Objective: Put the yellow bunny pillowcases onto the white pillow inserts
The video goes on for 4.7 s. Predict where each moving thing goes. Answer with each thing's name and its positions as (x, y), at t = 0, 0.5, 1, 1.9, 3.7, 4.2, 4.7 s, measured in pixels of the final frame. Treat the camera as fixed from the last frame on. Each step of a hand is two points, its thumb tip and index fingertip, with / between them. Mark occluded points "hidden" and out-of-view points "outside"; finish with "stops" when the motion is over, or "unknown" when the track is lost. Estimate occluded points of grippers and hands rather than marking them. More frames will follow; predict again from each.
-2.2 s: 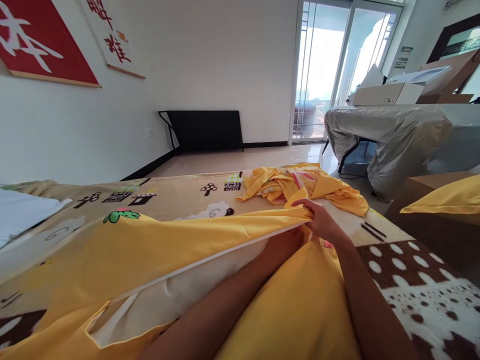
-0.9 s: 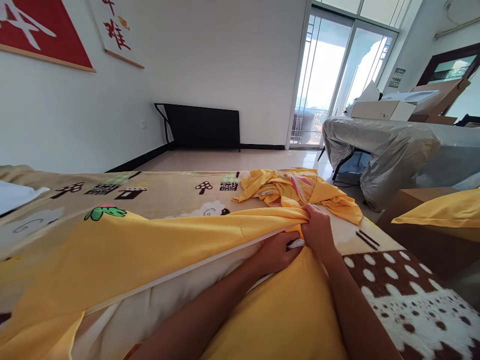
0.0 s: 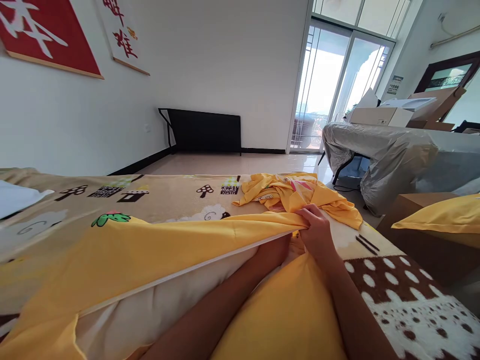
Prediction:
yellow bunny pillowcase: (195, 262) (197, 262) (198, 262) (194, 262) (197, 269) (199, 265) (231, 255)
white pillow insert: (165, 305) (167, 305) (166, 304) (168, 305) hidden hidden (196, 285)
left hand: (292, 231)/(299, 225) (300, 245)/(302, 230) (300, 241)/(306, 237) (296, 235)/(299, 226) unknown
right hand: (305, 228)/(292, 217) (305, 227)/(294, 218) (300, 228)/(292, 226) (298, 229)/(293, 234) (293, 233)/(291, 239) (293, 241)/(287, 238) (316, 219)/(312, 222)

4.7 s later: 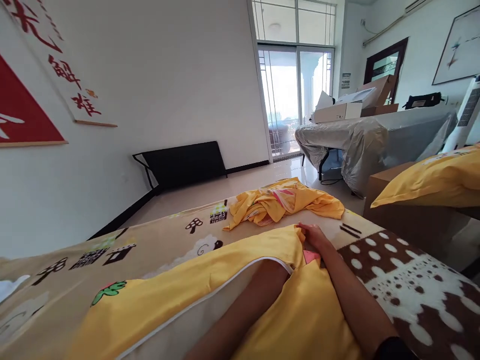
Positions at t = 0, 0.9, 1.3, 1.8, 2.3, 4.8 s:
yellow bunny pillowcase: (225, 285) (228, 309) outside outside outside (135, 259)
white pillow insert: (191, 325) outside hidden hidden hidden outside
left hand: (299, 277)/(303, 279) outside/(256, 355) (103, 277)/(136, 240) (109, 297)/(87, 338) outside (167, 141)/(127, 139)
right hand: (299, 224)/(298, 228) (287, 191)/(277, 175) (240, 139)/(212, 98) (266, 69)/(248, 17) (246, 154)/(252, 135) (248, 264)/(250, 271)

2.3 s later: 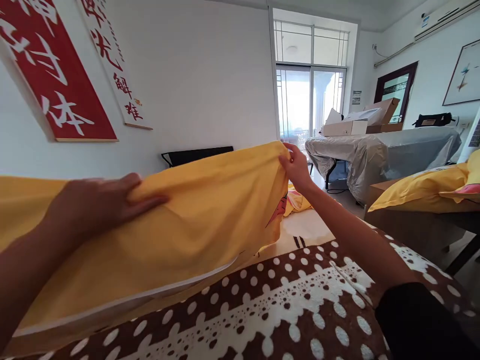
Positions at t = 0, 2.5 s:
yellow bunny pillowcase: (173, 230) (207, 211)
white pillow insert: (150, 299) (182, 250)
left hand: (169, 199)/(133, 201) (228, 145)/(212, 143)
right hand: (278, 155)/(280, 145) (265, 235)/(265, 241)

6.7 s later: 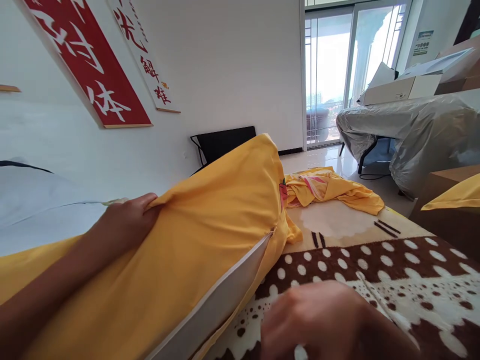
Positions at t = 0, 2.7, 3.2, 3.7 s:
yellow bunny pillowcase: (180, 255) (163, 257) (158, 280) (175, 265)
white pillow insert: (214, 308) (192, 276) (171, 279) (200, 274)
left hand: (160, 203)/(155, 215) (184, 303)/(192, 297) (167, 310)/(166, 324) (259, 286)/(265, 289)
right hand: (270, 352)/(259, 343) (284, 231)/(286, 240) (273, 218)/(274, 221) (295, 238)/(292, 237)

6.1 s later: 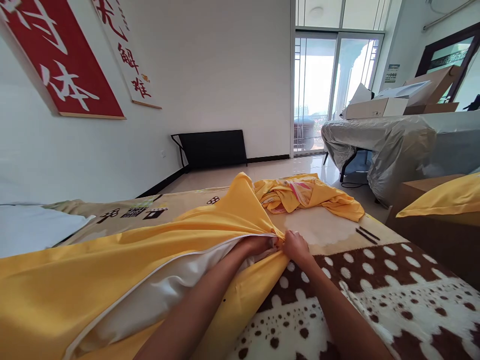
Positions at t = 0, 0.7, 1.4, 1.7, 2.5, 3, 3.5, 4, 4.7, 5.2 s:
yellow bunny pillowcase: (157, 270) (159, 267) (155, 272) (150, 275) (152, 275) (149, 278) (151, 276) (154, 275) (154, 272) (160, 283)
white pillow insert: (165, 290) (165, 286) (163, 292) (162, 294) (168, 294) (168, 296) (170, 296) (171, 298) (181, 272) (187, 255)
left hand: (276, 243)/(274, 240) (270, 254)/(280, 251) (278, 244)/(280, 234) (280, 238)/(282, 234) (277, 240)/(282, 234) (279, 240)/(284, 233) (288, 242)/(286, 244) (287, 242)/(287, 242) unknown
right hand: (285, 243)/(285, 240) (282, 232)/(280, 231) (280, 237)/(280, 235) (276, 234)/(274, 236) (283, 239)/(277, 237) (280, 234)/(278, 235) (281, 236)/(278, 237) (280, 235)/(279, 236) (278, 241)/(276, 237) (286, 242)/(284, 243)

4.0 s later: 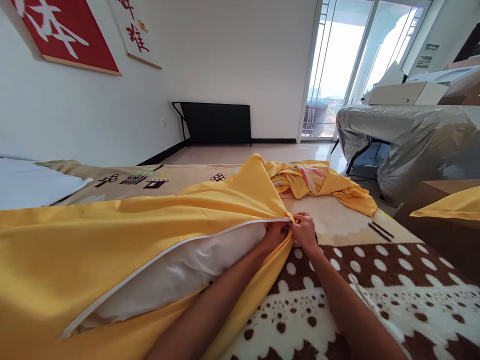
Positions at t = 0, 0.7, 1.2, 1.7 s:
yellow bunny pillowcase: (154, 248) (154, 245) (160, 257) (174, 179)
white pillow insert: (173, 272) (183, 247) (190, 230) hidden
right hand: (289, 221)/(287, 222) (287, 227)/(284, 222) (294, 228)/(291, 228) (246, 293)/(243, 304)

